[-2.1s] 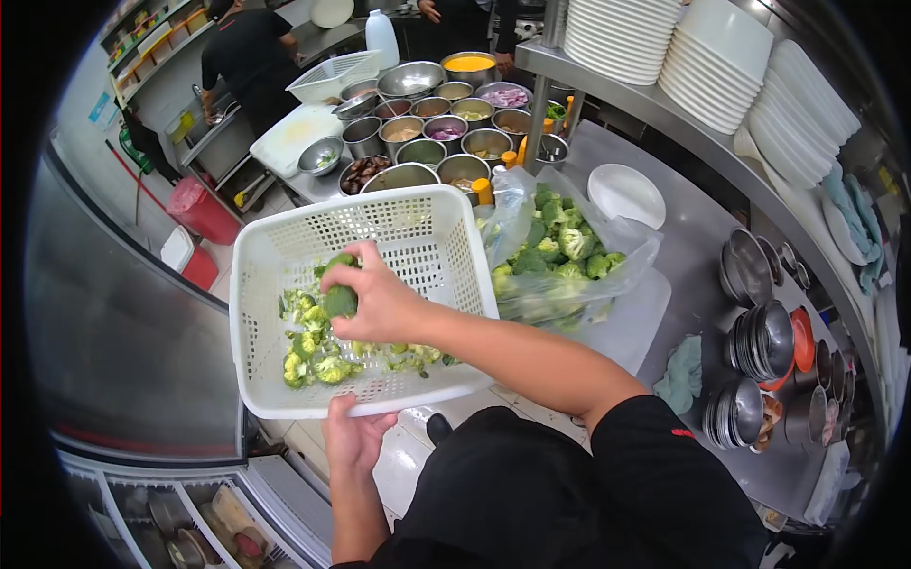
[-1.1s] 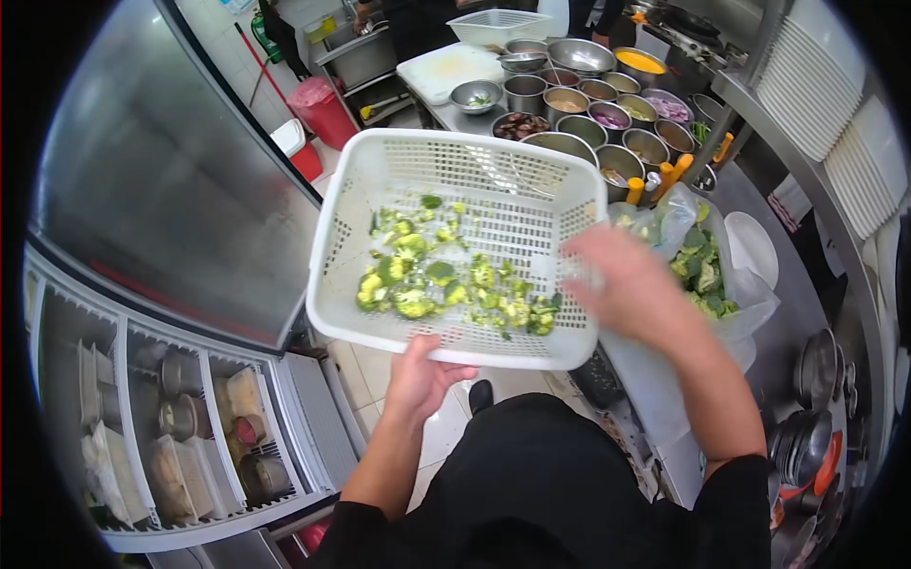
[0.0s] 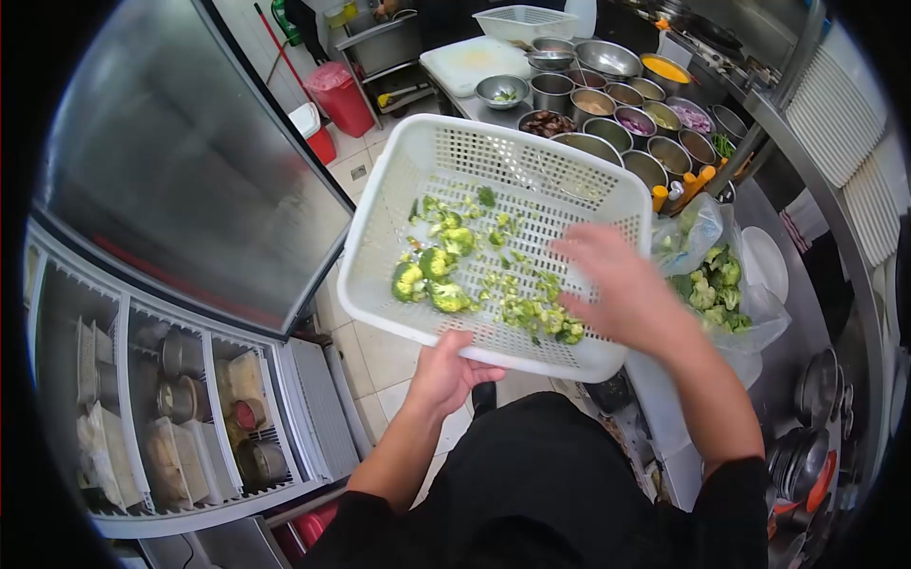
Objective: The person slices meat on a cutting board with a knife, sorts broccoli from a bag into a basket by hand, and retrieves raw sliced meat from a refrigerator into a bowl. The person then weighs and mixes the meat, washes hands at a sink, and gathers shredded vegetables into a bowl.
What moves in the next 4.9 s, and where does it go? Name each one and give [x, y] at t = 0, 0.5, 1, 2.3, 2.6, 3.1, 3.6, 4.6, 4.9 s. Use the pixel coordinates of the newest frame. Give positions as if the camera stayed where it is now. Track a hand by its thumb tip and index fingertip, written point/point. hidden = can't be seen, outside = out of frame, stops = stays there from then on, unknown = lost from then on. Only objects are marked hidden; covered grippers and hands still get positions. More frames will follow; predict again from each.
white perforated plastic basket: [498, 249] [516, 264] [514, 255] [484, 258] [492, 258] [492, 256] [500, 257] [485, 258] [429, 250]
handful of broccoli florets: [430, 280] [436, 280] [566, 249] hidden hidden hidden hidden hidden hidden
handful of small broccoli pieces: hidden hidden [538, 330] [507, 300] [439, 260] [713, 212] hidden hidden hidden
left hand: [467, 333]/[484, 322] [469, 347]/[484, 329] [459, 335]/[478, 325] [452, 343]/[466, 327] [449, 342]/[463, 327] [441, 332]/[460, 322] [446, 333]/[462, 324] [440, 339]/[456, 325] [395, 319]/[414, 310]
right hand: [579, 293]/[567, 240] [474, 314]/[417, 287] [563, 291]/[561, 211] [517, 308]/[501, 295] [449, 267]/[433, 257] [697, 224]/[701, 198] [747, 291]/[752, 276] [526, 230]/[521, 219] [683, 255]/[690, 232]

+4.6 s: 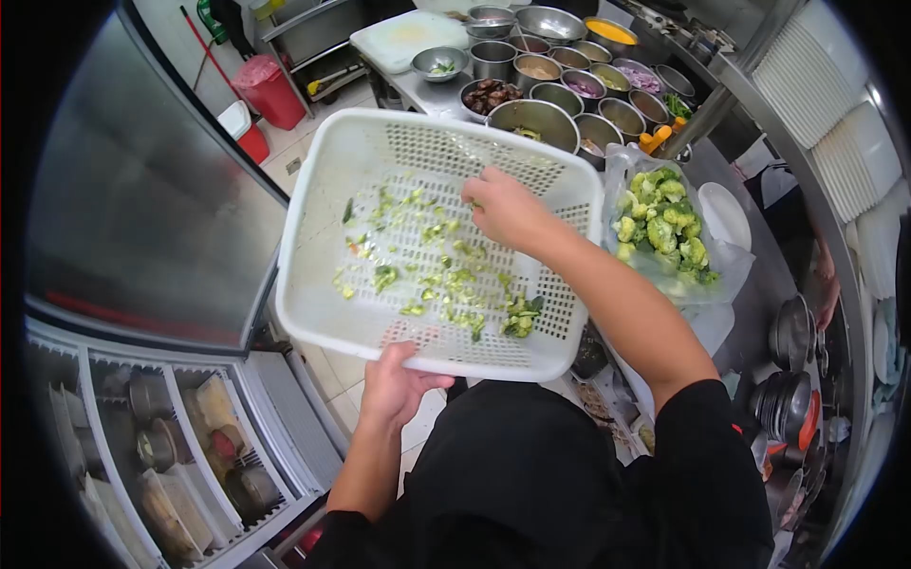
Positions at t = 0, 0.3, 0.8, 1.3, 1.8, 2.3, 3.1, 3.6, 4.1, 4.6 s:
white perforated plastic basket: [441, 245] [378, 243] [480, 96] [533, 97] stops
clear plastic bag of broccoli: [666, 232] [666, 232] [666, 232] [662, 244] [666, 235] [678, 253] [440, 409] [448, 375] [486, 375] [573, 328]
rectangular metal tray: [589, 353] [589, 353] [589, 353] [589, 353] [589, 353] [589, 353] [589, 353] [572, 338] [553, 435] [532, 470]
left hand: [408, 343]/[422, 323] [355, 328]/[372, 313] [413, 130]/[434, 145] [471, 85]/[473, 121] [578, 262]/[565, 241] [657, 272]/[660, 237] [463, 369]/[451, 373] [453, 358]/[441, 367] [531, 321]/[519, 337] [602, 273]/[609, 267]
right hand: [484, 208]/[476, 197] [661, 220]/[665, 195] [722, 279]/[745, 251] [748, 272]/[758, 253] [722, 227]/[722, 208] [748, 208]/[738, 208] [534, 416]/[541, 394] [564, 356]/[562, 356] [530, 487]/[535, 481] [514, 520]/[517, 513]

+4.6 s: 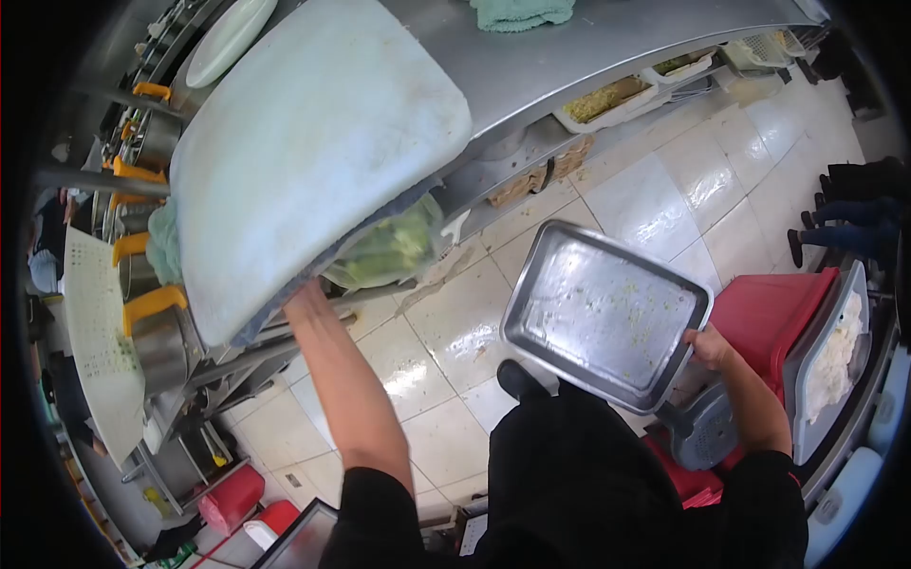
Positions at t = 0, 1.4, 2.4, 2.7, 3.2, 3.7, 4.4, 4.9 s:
white perforated plastic basket: [102, 341] [80, 426] [122, 432] [136, 432] [159, 428] [190, 432] [198, 417] [216, 385]
rectangular metal tray: [606, 316] [348, 511] [130, 385] [148, 391] [192, 406] [212, 405] [220, 396] hidden
left hand: [254, 243]/[261, 220] [117, 507]/[118, 485] [160, 458]/[163, 445] [168, 435]/[170, 430] [199, 434]/[202, 433] [230, 431]/[232, 437] [235, 422]/[237, 425] [281, 295]/[292, 302]
right hand: [683, 337]/[674, 325] [759, 514]/[745, 447] [127, 386]/[133, 383] [143, 370]/[134, 364] [173, 394]/[164, 404] [194, 358]/[189, 365] [225, 280]/[221, 280] [250, 184]/[249, 184]

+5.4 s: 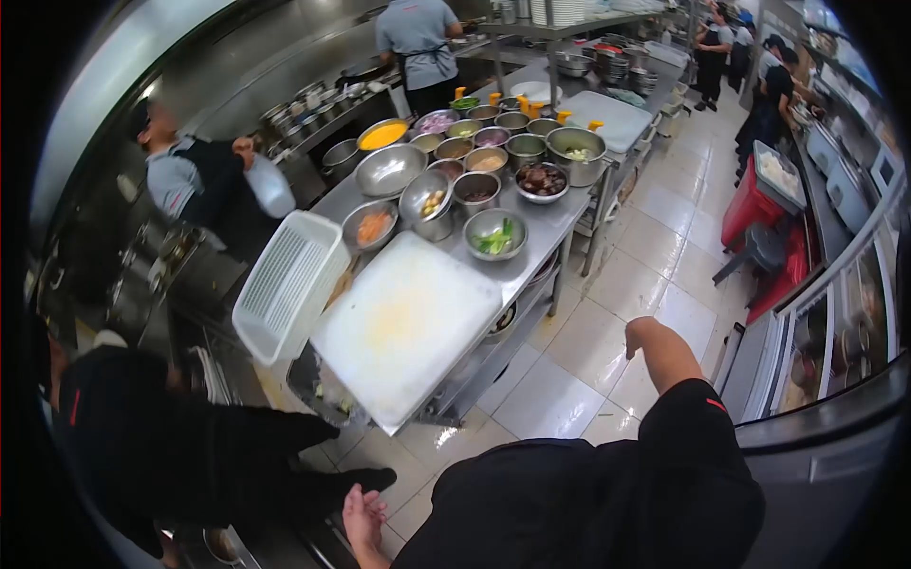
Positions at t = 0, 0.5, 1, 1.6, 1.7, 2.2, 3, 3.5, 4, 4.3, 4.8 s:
small steel bowl: [653, 11] [653, 11] [653, 11] [653, 11] [653, 11] [653, 11] [653, 11] outside outside [657, 176] [696, 312]
left hand: [353, 491]/[359, 486] [346, 284]/[350, 276] [540, 70]/[536, 64] [591, 2]/outside outside [665, 22]/[659, 19] outside outside/[654, 4] [693, 20]/[678, 32] [692, 172]/[693, 171] [714, 305]/[703, 316]
right hand: [630, 361]/[637, 348] [699, 277]/[703, 269] [777, 279]/[785, 284] [673, 49]/[671, 46] [670, 39]/[669, 37] [701, 40]/[700, 42] [716, 15]/[713, 17] outside outside [703, 141]/[695, 153] [530, 177]/[517, 164]

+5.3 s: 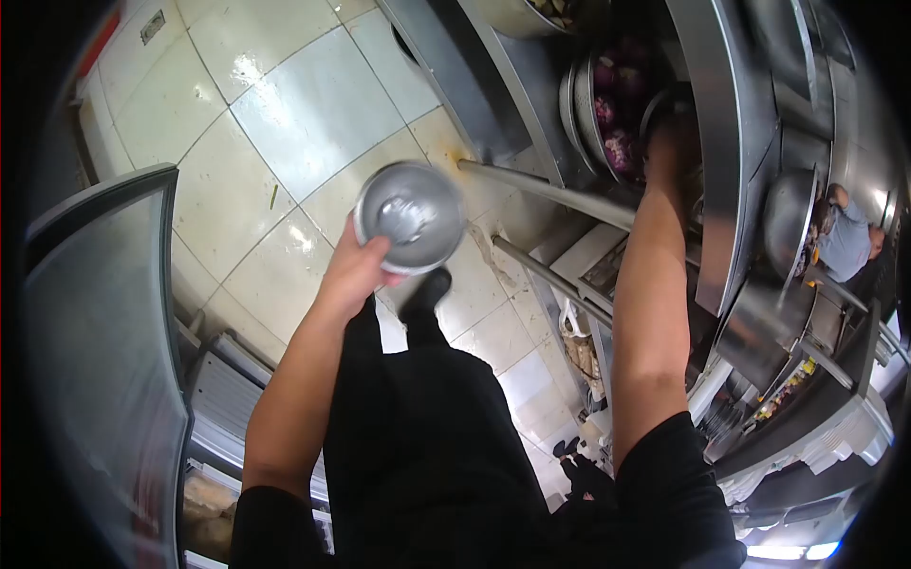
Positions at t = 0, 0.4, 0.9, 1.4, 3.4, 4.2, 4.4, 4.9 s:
small steel bowl: [408, 218] [516, 168] [599, 158] hidden hidden hidden hidden hidden
peeled red onions: hidden [552, 147] [565, 122] hidden hidden hidden hidden hidden
steel mixing bowl: hidden hidden hidden hidden [726, 414] [818, 67] hidden hidden
left hand: [386, 241]/[378, 206] [498, 204]/[487, 152] [686, 340]/[648, 161] unknown
right hand: [663, 113]/[674, 105] [591, 145]/[591, 121] [795, 252]/[822, 208] unknown

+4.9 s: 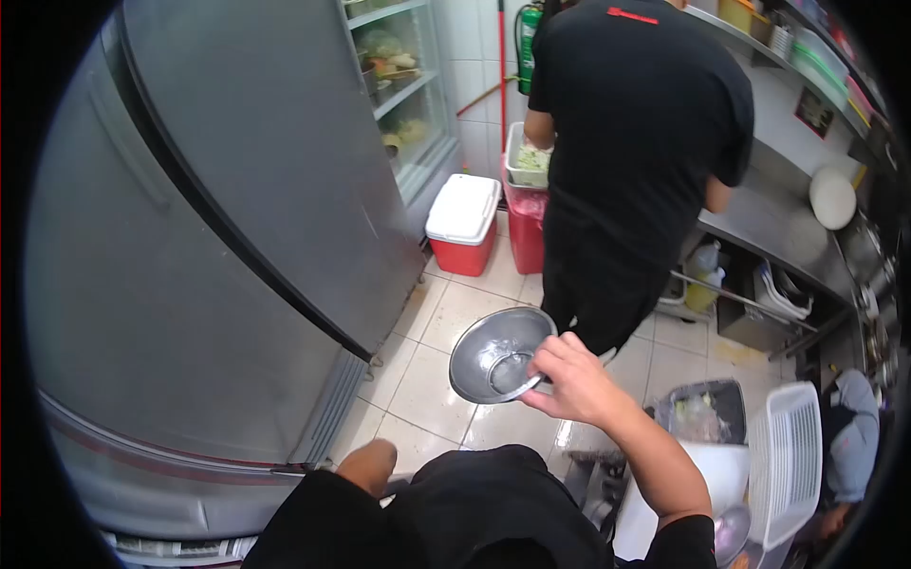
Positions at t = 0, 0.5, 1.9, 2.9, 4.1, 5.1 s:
steel mixing bowl: [503, 356] [427, 238] [411, 160] [397, 91] [388, 82] [388, 86]
steel refrigerator door: [157, 327] [176, 289] hidden hidden hidden hidden
glass refrigerator door: [403, 92] [403, 92] [388, 49] [457, 25] stops
handful of raw sliced meat: hidden hidden hidden [347, 80] [387, 76] [388, 88]
left hand: [401, 466]/[396, 452] [421, 286]/[398, 265] [406, 170]/[394, 175] [406, 102]/[394, 101] [397, 96]/[387, 93] [396, 99]/[386, 96]
right hand: [528, 397]/[537, 376] [445, 255]/[448, 242] [380, 107]/[377, 102] [357, 85]/[342, 78] [387, 74]/[381, 74] [360, 58]/[355, 56]

